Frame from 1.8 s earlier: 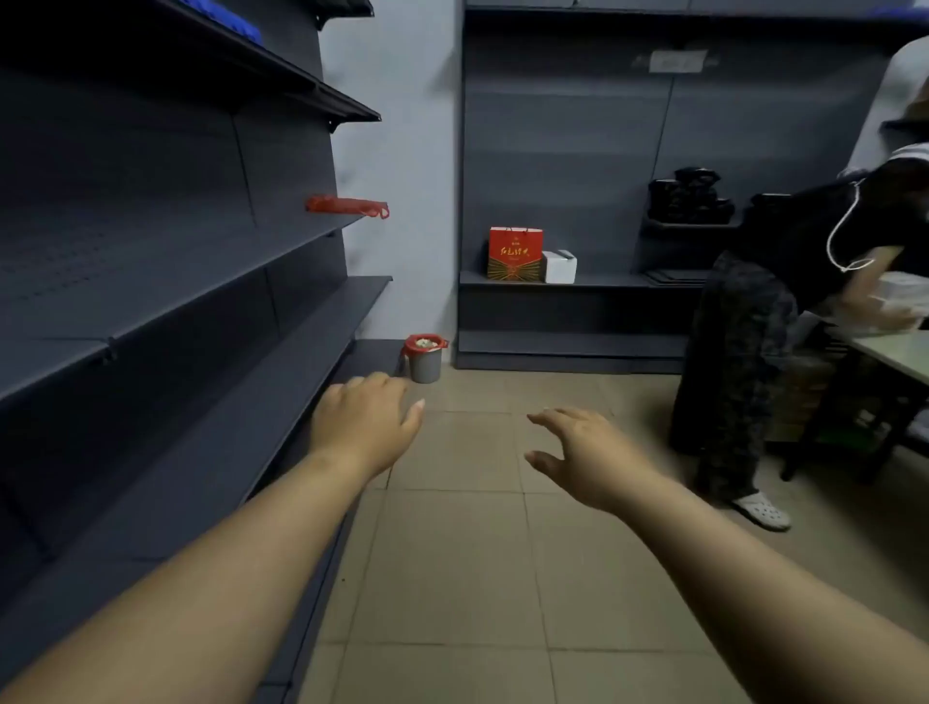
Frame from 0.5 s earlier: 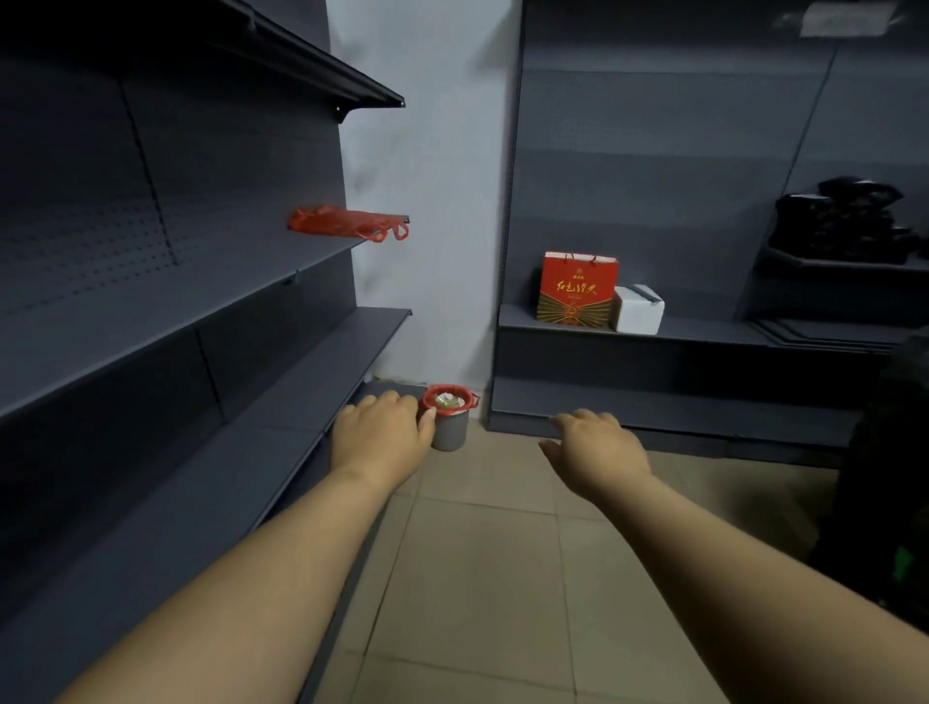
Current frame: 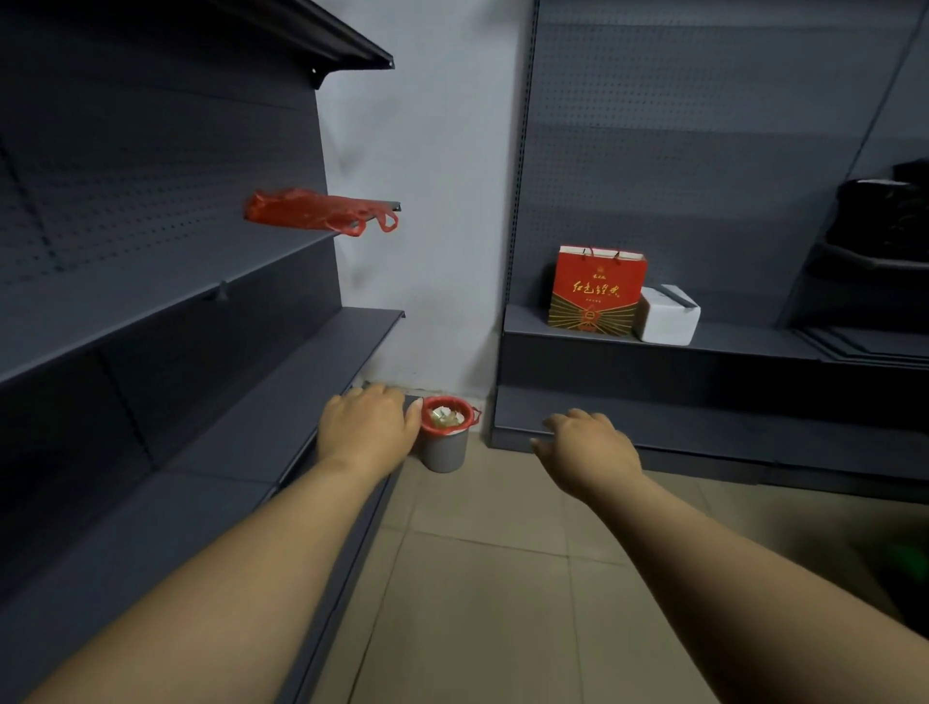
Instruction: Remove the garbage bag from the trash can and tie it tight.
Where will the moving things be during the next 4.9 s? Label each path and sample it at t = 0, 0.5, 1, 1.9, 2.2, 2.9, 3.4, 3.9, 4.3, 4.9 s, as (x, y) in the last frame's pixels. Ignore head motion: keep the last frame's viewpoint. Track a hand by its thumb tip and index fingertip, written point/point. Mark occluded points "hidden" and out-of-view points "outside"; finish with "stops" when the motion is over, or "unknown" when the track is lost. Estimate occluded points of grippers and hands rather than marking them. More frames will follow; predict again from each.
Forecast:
left hand: (416, 395)/(394, 403) (435, 308)/(424, 317) (445, 289)/(439, 295) (433, 298)/(429, 306) (433, 332)/(427, 345) (414, 413)/(411, 423) (412, 423)/(413, 431) (414, 406)/(416, 408) (418, 388)/(422, 391) (428, 374)/(431, 375)
right hand: (531, 432)/(545, 420) (511, 330)/(521, 328) (499, 295)/(504, 295) (469, 304)/(470, 303) (467, 337)/(467, 340) (467, 399)/(467, 400) (475, 406)/(477, 412) (470, 394)/(471, 396) (465, 380)/(463, 379) (455, 379)/(455, 374)

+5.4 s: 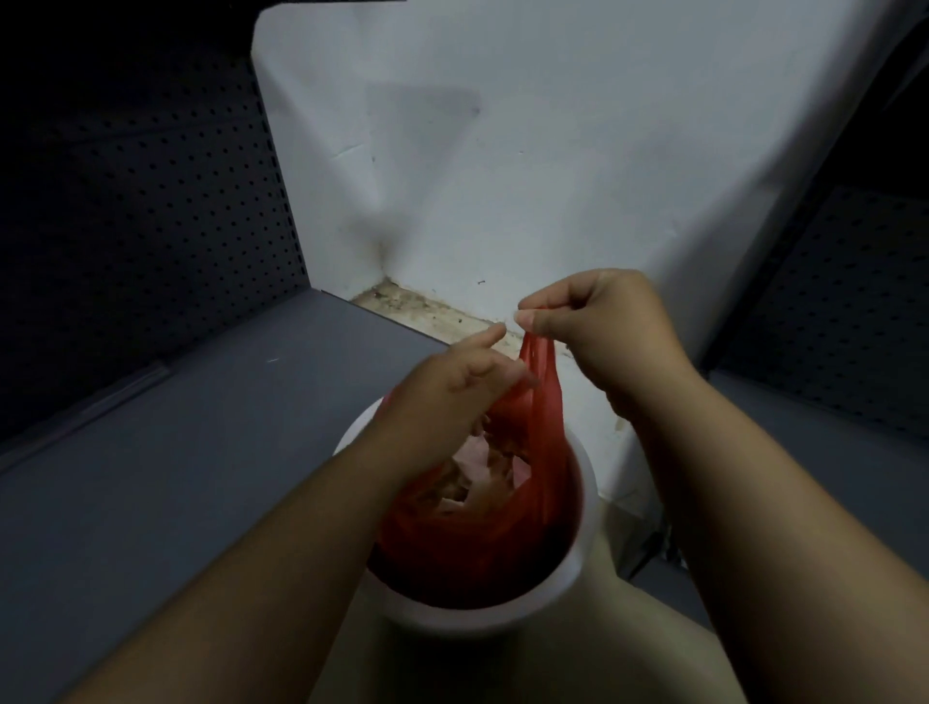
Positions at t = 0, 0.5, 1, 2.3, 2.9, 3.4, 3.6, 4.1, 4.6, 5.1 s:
left hand: (521, 359)/(547, 384) (475, 320)/(511, 389) (452, 312)/(521, 375) (471, 373)/(471, 417) (403, 423)/(395, 418) (428, 393)/(426, 422) (410, 405)/(411, 420) (447, 416)/(456, 404) (444, 364)/(458, 421) (409, 370)/(421, 414)
right hand: (512, 314)/(517, 311) (481, 363)/(504, 360) (471, 382)/(523, 410) (483, 399)/(470, 346) (588, 417)/(614, 458) (535, 424)/(546, 440) (526, 410)/(513, 424) (549, 376)/(523, 388) (541, 387)/(533, 411) (560, 397)/(555, 420)

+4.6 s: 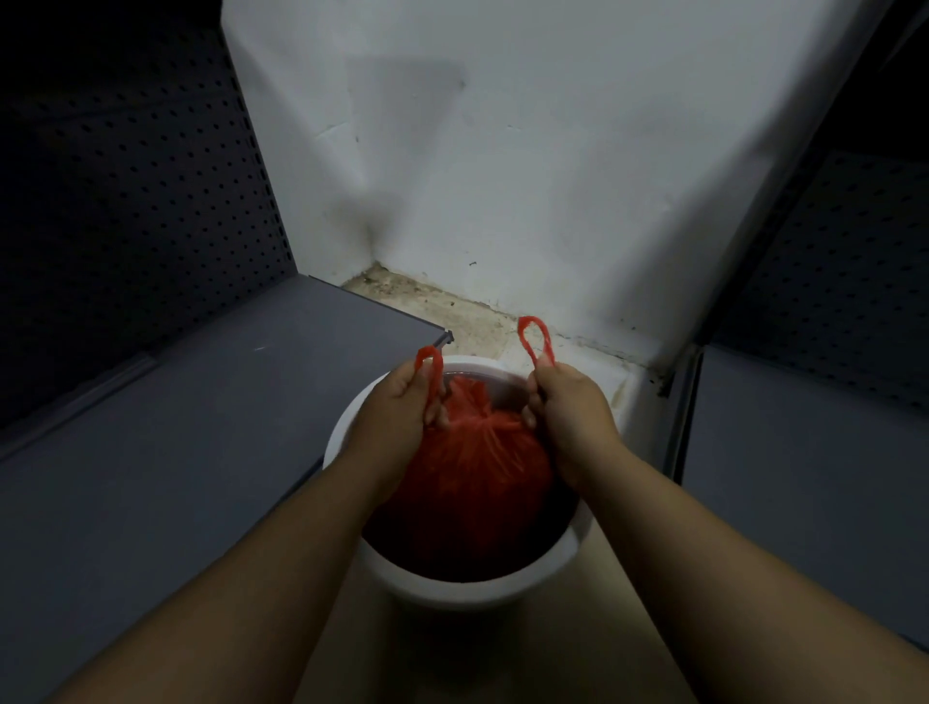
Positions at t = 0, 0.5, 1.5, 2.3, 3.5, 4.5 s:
red garbage bag filled with trash: (467, 486) (466, 485) (479, 502) (476, 506) (463, 514) (456, 514)
left hand: (435, 344)/(450, 402) (398, 351)/(413, 396) (506, 375)/(518, 389) (480, 412)/(501, 405) (484, 420)/(495, 450) (456, 422)/(451, 433)
right hand: (535, 365)/(527, 389) (555, 375)/(550, 398) (490, 430)/(474, 413) (474, 432)/(465, 434) (471, 459)/(479, 439) (452, 487)/(473, 427)

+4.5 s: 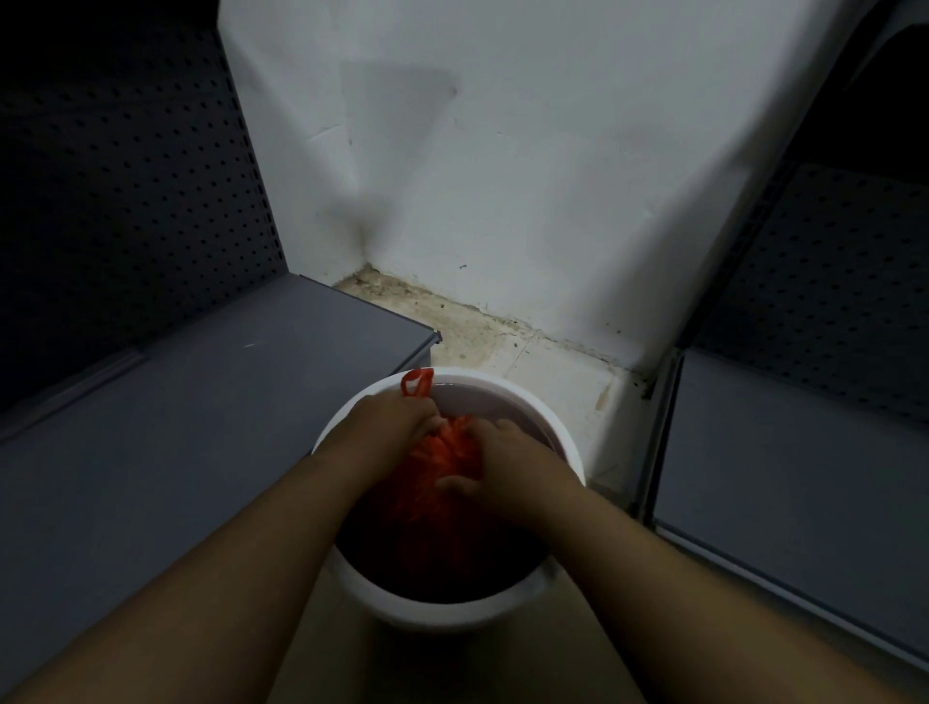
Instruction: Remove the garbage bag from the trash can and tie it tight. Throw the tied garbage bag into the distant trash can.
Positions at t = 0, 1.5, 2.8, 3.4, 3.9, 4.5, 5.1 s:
left hand: (442, 416)/(437, 427) (359, 409)/(360, 384) unknown
right hand: (436, 478)/(459, 421) (461, 454)/(462, 454) unknown

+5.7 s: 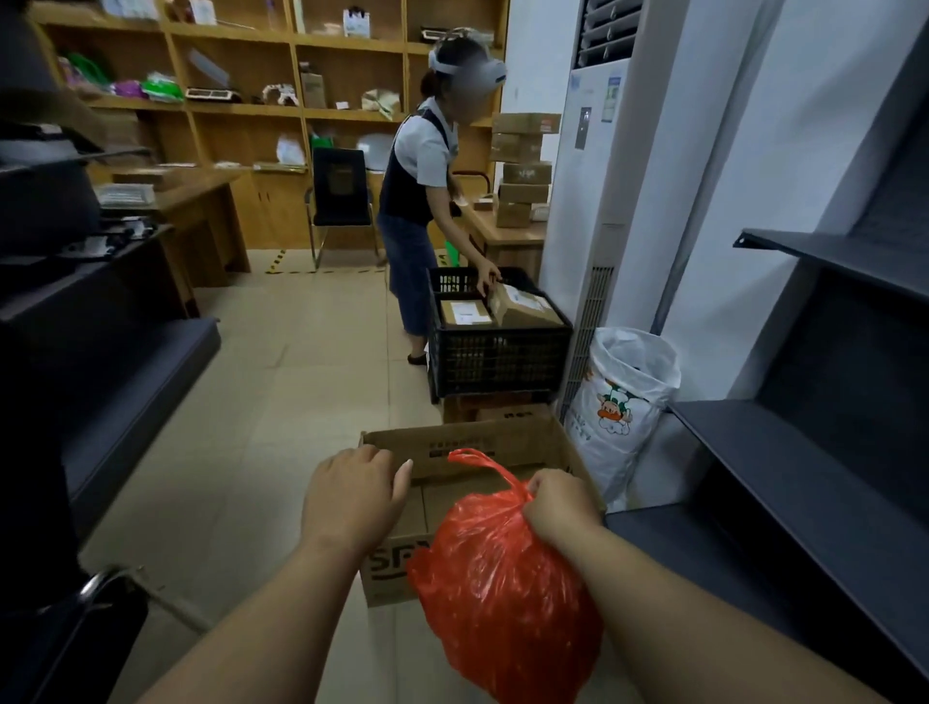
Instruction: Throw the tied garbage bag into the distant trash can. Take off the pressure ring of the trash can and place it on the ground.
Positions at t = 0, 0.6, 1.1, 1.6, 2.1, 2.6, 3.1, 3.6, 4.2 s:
red garbage bag filled with trash: (507, 592) (455, 357) (460, 377) hidden hidden hidden hidden hidden hidden
left hand: (407, 457)/(390, 466) (405, 335)/(397, 344) (503, 295)/(496, 306) (779, 365)/(744, 378) unknown
right hand: (535, 500)/(528, 506) (494, 336)/(494, 334) (558, 306)/(561, 299) (878, 421)/(893, 415) unknown

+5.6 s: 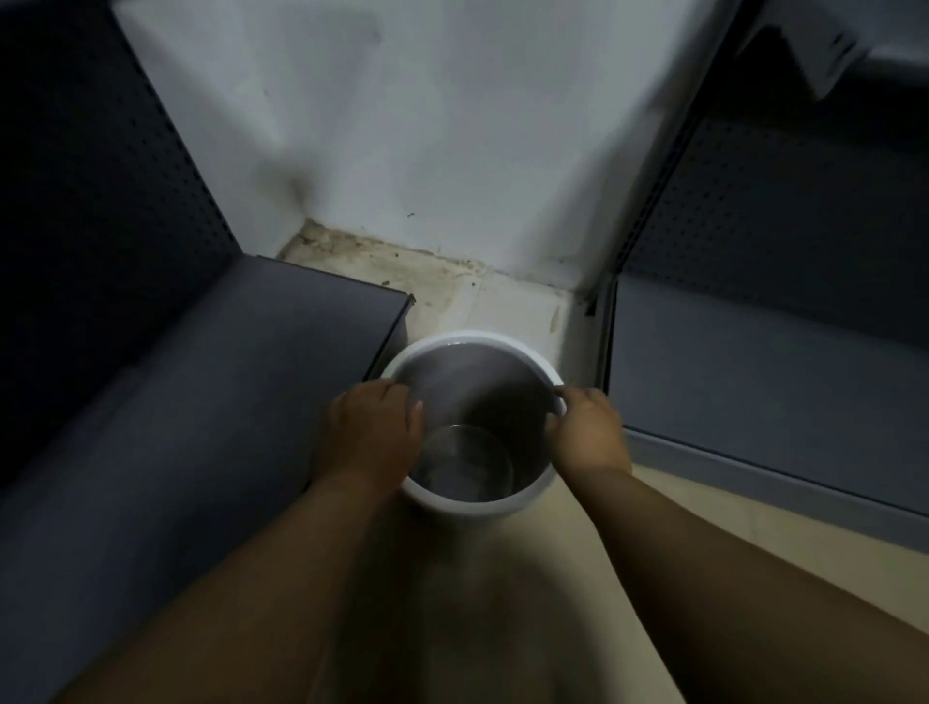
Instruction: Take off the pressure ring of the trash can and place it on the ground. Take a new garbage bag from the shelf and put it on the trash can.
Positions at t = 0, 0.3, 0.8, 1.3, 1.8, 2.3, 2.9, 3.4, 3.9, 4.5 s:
white plastic pressure ring: (472, 422) (473, 425) (470, 426) (468, 420) (534, 419) (656, 531) (640, 566) (607, 577) (607, 577) hidden
left hand: (418, 394)/(410, 403) (414, 419)/(392, 385) (381, 419)/(379, 403) (375, 411)/(372, 388) (412, 377)/(414, 406) (452, 389)/(449, 408) (444, 405)/(441, 424) (438, 412)/(434, 419) (448, 329)/(436, 349) unknown
right hand: (550, 413)/(552, 389) (549, 412)/(560, 385) (561, 411)/(558, 405) (562, 406)/(567, 392) (631, 369)/(631, 366) (708, 445)/(710, 454) (667, 486)/(664, 481) (658, 493)/(645, 459) (692, 389)/(687, 369) unknown

